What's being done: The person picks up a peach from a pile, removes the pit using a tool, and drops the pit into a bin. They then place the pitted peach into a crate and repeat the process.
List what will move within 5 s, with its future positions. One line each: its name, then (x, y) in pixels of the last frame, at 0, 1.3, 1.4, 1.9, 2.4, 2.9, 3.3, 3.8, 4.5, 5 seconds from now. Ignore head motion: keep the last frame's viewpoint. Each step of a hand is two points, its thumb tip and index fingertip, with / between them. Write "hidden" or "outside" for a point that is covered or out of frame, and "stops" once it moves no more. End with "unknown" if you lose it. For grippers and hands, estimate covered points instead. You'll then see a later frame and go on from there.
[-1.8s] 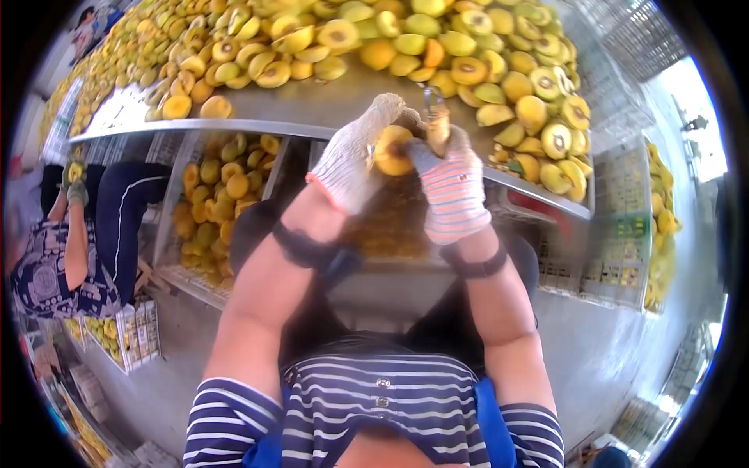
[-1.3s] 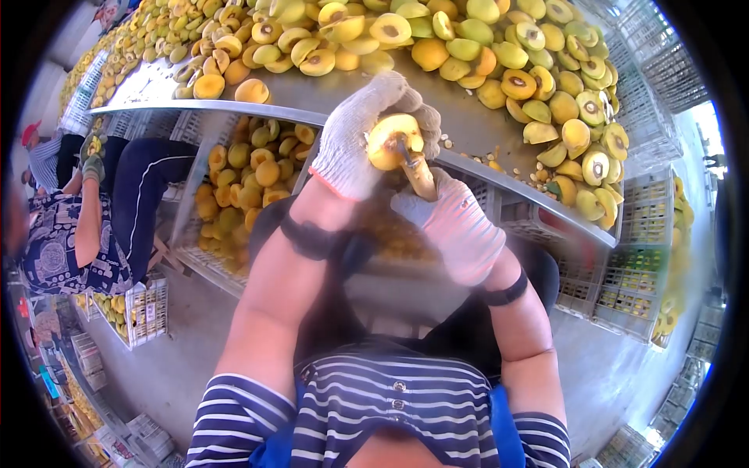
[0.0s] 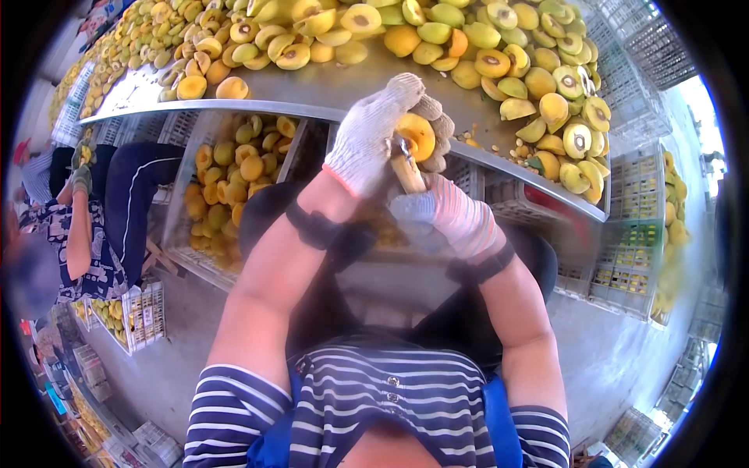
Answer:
wooden-handled pitting tool: (406, 168) hidden hidden (492, 116) (433, 79) (399, 114) (402, 126) (407, 144) (400, 163) (378, 165)
yellow peach half: hidden (365, 98) (372, 101) (441, 134) (367, 65) (354, 89) (380, 93) (424, 118) (435, 147) (389, 136)
left hand: (408, 78)/(431, 107) (370, 105)/(353, 92) (374, 104)/(362, 84) (424, 156)/(464, 79) (329, 30)/(373, 29) (310, 43)/(357, 50) (348, 48)/(379, 63) (426, 78)/(436, 84) (453, 111)/(449, 118) (396, 94)/(395, 101)
right hand: (394, 202)/(389, 194) (403, 389)/(404, 350) (391, 387)/(390, 350) (462, 145)/(464, 133) (430, 126)/(441, 101) (389, 137)/(403, 129) (409, 165)/(412, 162) (403, 159)/(399, 158) (387, 204)/(390, 194) (360, 196)/(360, 189)

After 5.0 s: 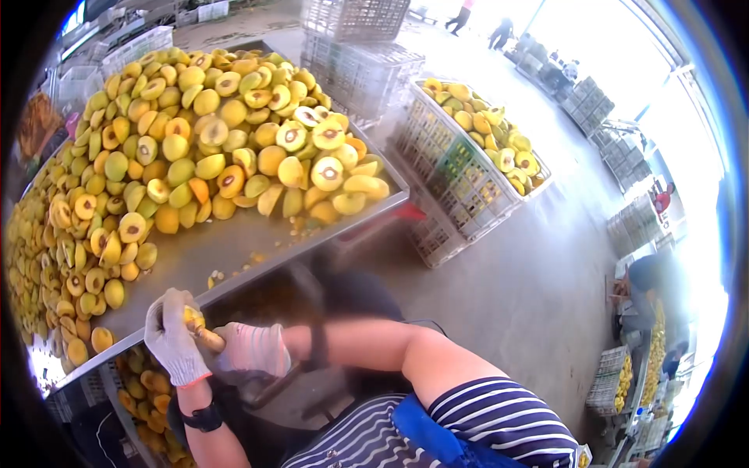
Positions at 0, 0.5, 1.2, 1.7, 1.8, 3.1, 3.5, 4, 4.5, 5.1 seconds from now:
wooden-handled pitting tool: (208, 337) (214, 362) (278, 322) (257, 274) (255, 300) (327, 115) (222, 145) (148, 122) (150, 167) (189, 197)
left hand: (172, 290)/(178, 292) (209, 328)/(204, 323) (126, 374)/(108, 370) (224, 295)/(226, 273) (227, 304)/(238, 294) (110, 223)/(104, 226) (146, 245)/(129, 237) (65, 193)/(54, 200) (126, 217)/(119, 203) (142, 293)/(131, 289)
right hand: (215, 366)/(213, 360) (219, 390)/(206, 371) (294, 330)/(293, 317) (271, 295)/(273, 281) (279, 308)/(276, 293) (323, 121)/(325, 120) (214, 169)/(222, 164) (147, 137)/(147, 118) (154, 180)/(155, 166) (181, 231)/(193, 199)

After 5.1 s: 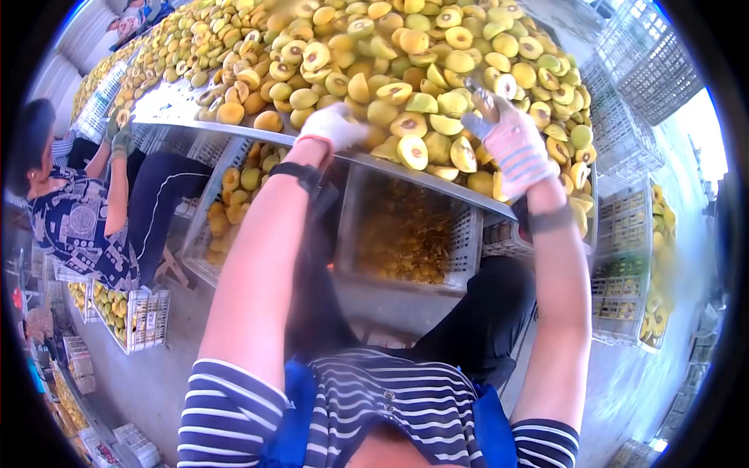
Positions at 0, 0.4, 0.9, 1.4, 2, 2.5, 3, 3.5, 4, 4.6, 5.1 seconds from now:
wooden-handled pitting tool: (483, 102) (438, 167) (470, 148) (429, 170) (438, 166) (428, 174) (425, 178) (419, 193) (431, 230) (457, 203) (429, 161)
large yellow peach half: hidden (405, 142) (446, 138) (430, 147) (419, 147) (421, 150) (420, 151) (433, 164) (288, 176) hidden hidden
small golden peach half: hidden (338, 119) (338, 119) (338, 119) (338, 119) (338, 119) (338, 119) (338, 119) (338, 119) (353, 116) (396, 158)
left hand: (360, 123)/(347, 113) (386, 104)/(413, 109) (449, 138)/(455, 125) (418, 132)/(421, 124) (411, 128)/(423, 123) (417, 132)/(420, 126) (416, 132)/(427, 128) (440, 149)/(443, 142) (285, 138)/(279, 131) (362, 130)/(358, 108) (383, 118)/(402, 119)
right hand: (460, 117)/(479, 105) (426, 192)/(433, 167) (445, 157)/(459, 145) (418, 176)/(422, 162) (426, 185)/(444, 172) (429, 201)/(425, 187) (408, 200)/(406, 194) (404, 211)/(406, 213) (437, 244)/(445, 229) (449, 221)/(451, 204) (407, 176)/(419, 163)

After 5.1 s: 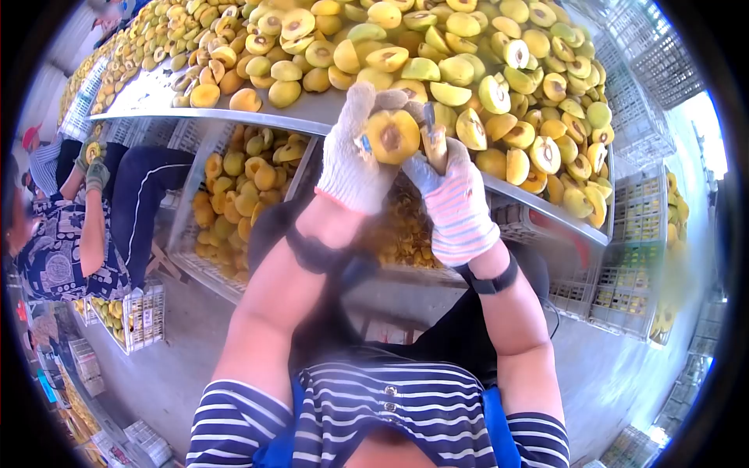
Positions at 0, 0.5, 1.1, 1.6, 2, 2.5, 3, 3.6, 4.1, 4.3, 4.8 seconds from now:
wooden-handled pitting tool: (433, 138) (406, 176) (439, 217) (462, 171) (436, 152) (410, 167) (452, 221) (442, 150) (415, 156) (409, 165) (415, 185)
small golden peach half: (392, 136) (395, 145) (314, 143) hidden hidden hidden hidden hidden hidden hidden hidden
pale yellow peach half: (408, 94) (408, 94) (408, 94) (418, 118) (425, 134) (417, 138) (322, 144) hidden hidden hidden hidden
yellow peach half: hidden hidden hidden hidden hidden hidden (374, 129) (402, 115) (402, 133) (407, 133) (401, 142)
left hand: (373, 85)/(398, 87) (382, 91)/(410, 116) (304, 84)/(332, 106) (417, 110)/(409, 86) (414, 98)/(431, 101) (408, 101)/(419, 105) (320, 96)/(315, 91) (401, 81)/(395, 87) (412, 114)/(407, 105) (393, 94)/(411, 104) (389, 92)/(414, 114)
right hand: (407, 158)/(420, 141) (395, 200)/(406, 180) (444, 235)/(453, 218) (454, 201)/(459, 180) (421, 181)/(420, 156) (395, 190)/(391, 188) (453, 242)/(463, 220) (429, 174)/(431, 169) (396, 182)/(409, 164) (388, 183)/(397, 175) (429, 201)/(413, 215)

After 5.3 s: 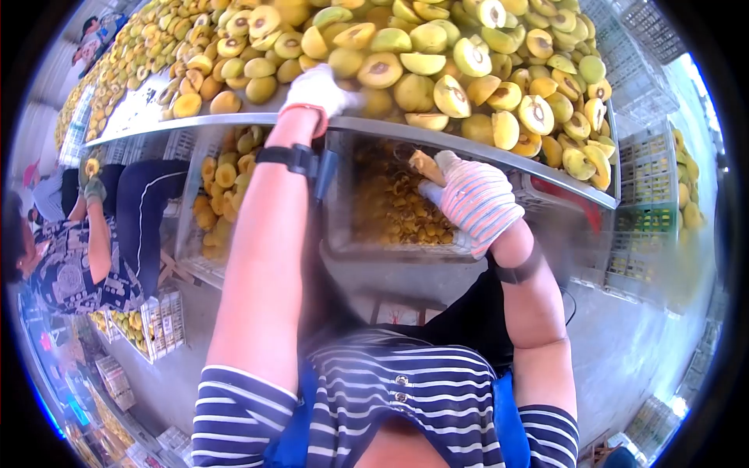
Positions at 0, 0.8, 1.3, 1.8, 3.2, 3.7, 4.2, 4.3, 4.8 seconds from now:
wooden-handled pitting tool: (424, 165) (387, 132) (397, 142) (417, 129) (391, 145) (387, 151) (418, 157) (428, 134) (421, 152)
orange peach half with reddish pit: (345, 89) (357, 109) (372, 118) (378, 104) (378, 114) (383, 120) (377, 116) (385, 118) (403, 124)
left hand: (356, 94)/(327, 75) (313, 76)/(362, 81) (366, 105)/(371, 93) (355, 89)/(375, 78) (354, 83)/(377, 82) (368, 85)/(390, 91) (344, 77)/(386, 83) (362, 83)/(394, 88) (381, 82)/(405, 90)
right hand: (425, 186)/(444, 168) (375, 170)/(388, 134) (402, 178)/(406, 151) (390, 165)/(406, 145) (373, 175)/(376, 158) (366, 184)/(365, 185) (397, 196)/(405, 185) (398, 173)/(408, 167) (402, 180)/(405, 167)

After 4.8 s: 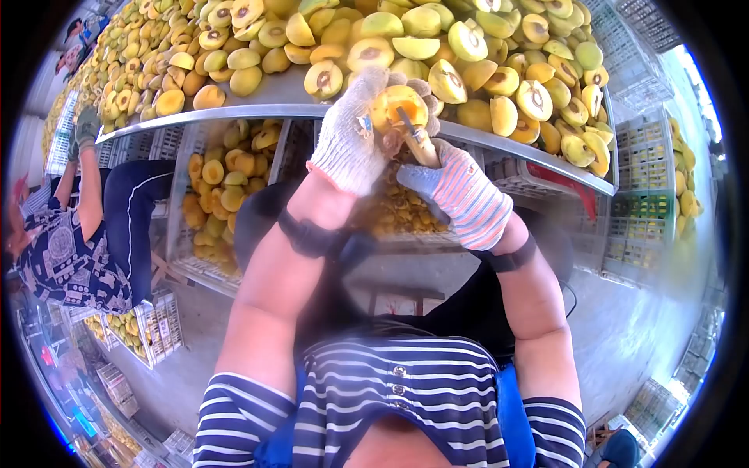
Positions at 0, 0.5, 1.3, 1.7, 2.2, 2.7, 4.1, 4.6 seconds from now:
wooden-handled pitting tool: (418, 140) (400, 155) (429, 136) (431, 117) (430, 128) (416, 100) (393, 144) (395, 163)
orange peach half with reddish pit: (399, 111) (402, 126) (399, 125) (399, 133) hidden hidden hidden hidden
yellow peach half with brown pit: (323, 80) (323, 80) (323, 80) (323, 80) (325, 66) (371, 116) (393, 115) (392, 129)
left hand: (376, 67)/(401, 74) (390, 75)/(415, 90) (381, 81)/(406, 89) (379, 95)/(400, 104) (334, 71)/(305, 50) (376, 98)/(374, 76) (392, 78)/(394, 76) (388, 92)/(405, 98)
right hand: (399, 170)/(401, 156) (380, 185)/(376, 173) (418, 169)/(418, 142) (409, 138)/(415, 123) (418, 149)/(435, 130) (390, 123)/(404, 96) (364, 171)/(363, 160) (390, 202)/(389, 194)

